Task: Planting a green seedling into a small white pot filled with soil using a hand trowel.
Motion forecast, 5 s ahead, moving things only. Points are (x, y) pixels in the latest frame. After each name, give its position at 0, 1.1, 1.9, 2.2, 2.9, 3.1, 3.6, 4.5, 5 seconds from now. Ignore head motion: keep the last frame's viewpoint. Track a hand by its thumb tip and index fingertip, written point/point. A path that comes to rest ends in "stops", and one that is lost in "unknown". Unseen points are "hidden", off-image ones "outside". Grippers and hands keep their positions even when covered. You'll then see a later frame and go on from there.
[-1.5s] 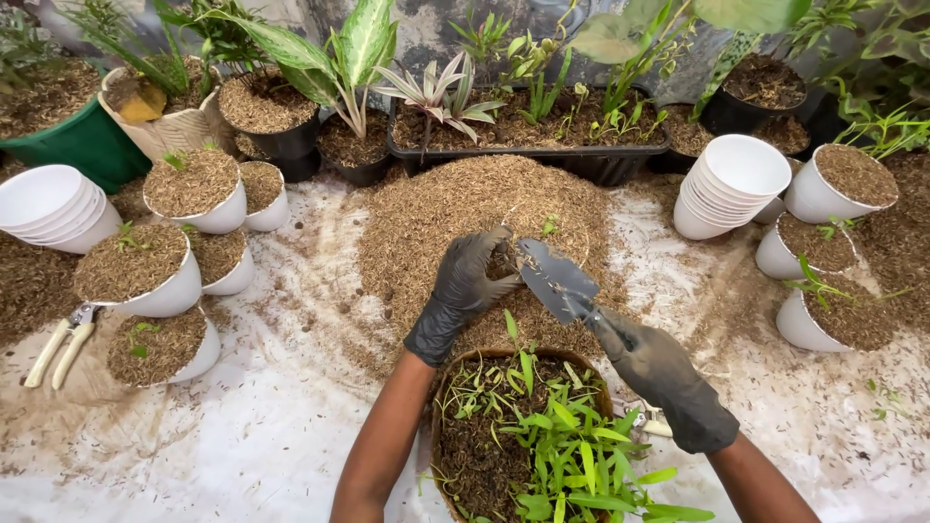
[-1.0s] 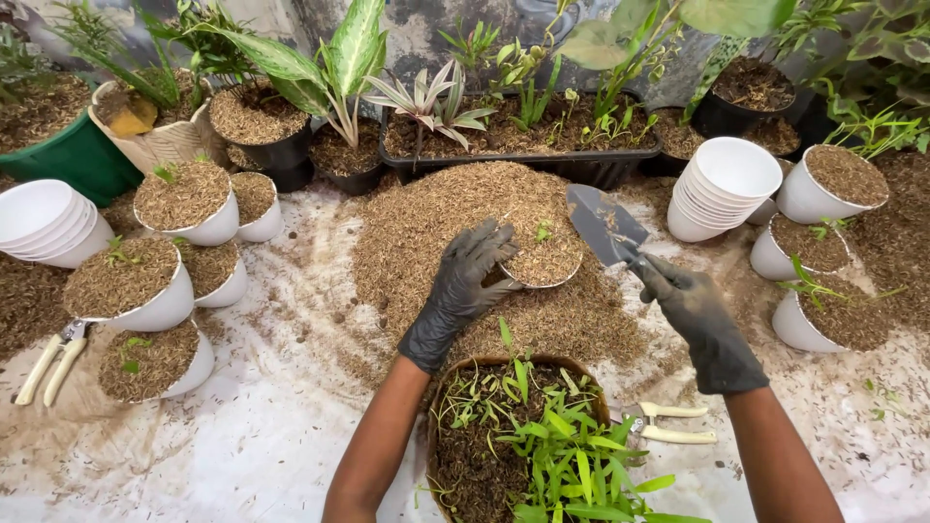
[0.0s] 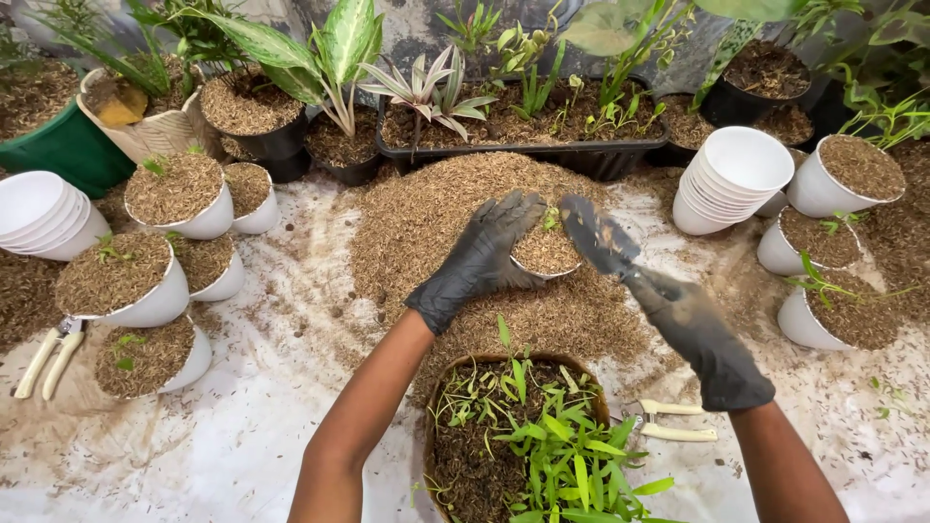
dark metal hand trowel: (607, 247) (604, 311) (683, 288) (619, 296) (650, 234) (622, 243) (598, 307) (633, 309) (630, 308)
left hand: (547, 289)/(546, 202) (539, 294)/(537, 204) (550, 287)/(546, 211) (552, 291)/(542, 211) (552, 294)/(541, 211) (552, 292)/(541, 211) (544, 294)/(542, 209) (555, 291)/(545, 214) (542, 282)/(521, 193)
right hand: (624, 276)/(629, 270) (643, 343)/(638, 331) (688, 310)/(702, 308) (623, 320)/(631, 317) (653, 278)/(666, 266) (637, 279)/(638, 272) (618, 349)/(619, 329) (640, 330)/(652, 335) (573, 243)/(589, 226)

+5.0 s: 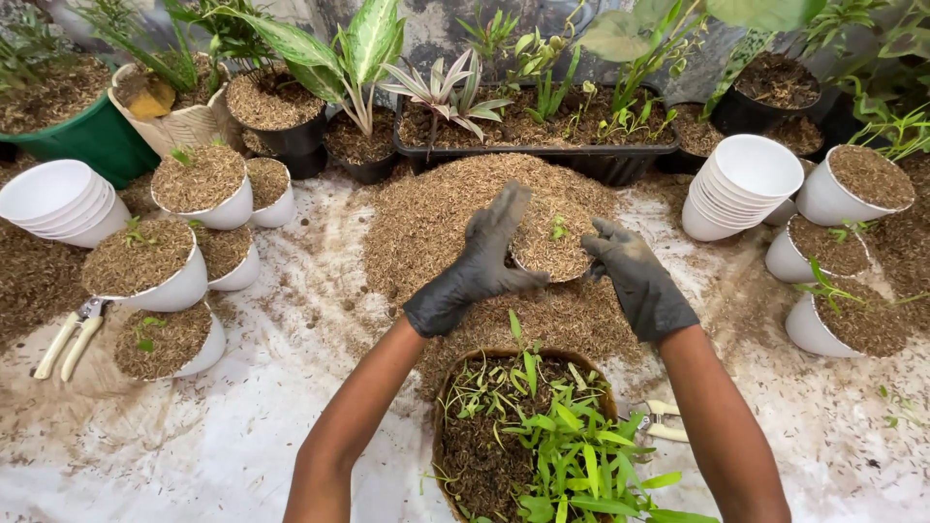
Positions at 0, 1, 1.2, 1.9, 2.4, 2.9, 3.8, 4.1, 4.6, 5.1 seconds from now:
small white pot with soil and seedling: (554, 245) (553, 247) (550, 248) (553, 248) (554, 250) (512, 253) (298, 212) (311, 202) (314, 191) (314, 189)
left hand: (551, 275)/(533, 188) (520, 223)/(515, 219) (519, 225)/(517, 220) (516, 232)/(520, 232) (520, 246)/(515, 234) (471, 246)/(469, 231) (292, 227)/(280, 210) (300, 216)/(289, 202) (302, 204)/(293, 192) (302, 215)/(316, 205)
right hand: (582, 238)/(597, 223) (608, 214)/(604, 216) (599, 231)/(598, 220) (583, 241)/(586, 233) (588, 239)/(589, 230) (578, 211)/(557, 208) (527, 278)/(520, 263) (525, 277)/(521, 262) (525, 274)/(520, 262) (540, 263)/(520, 252)

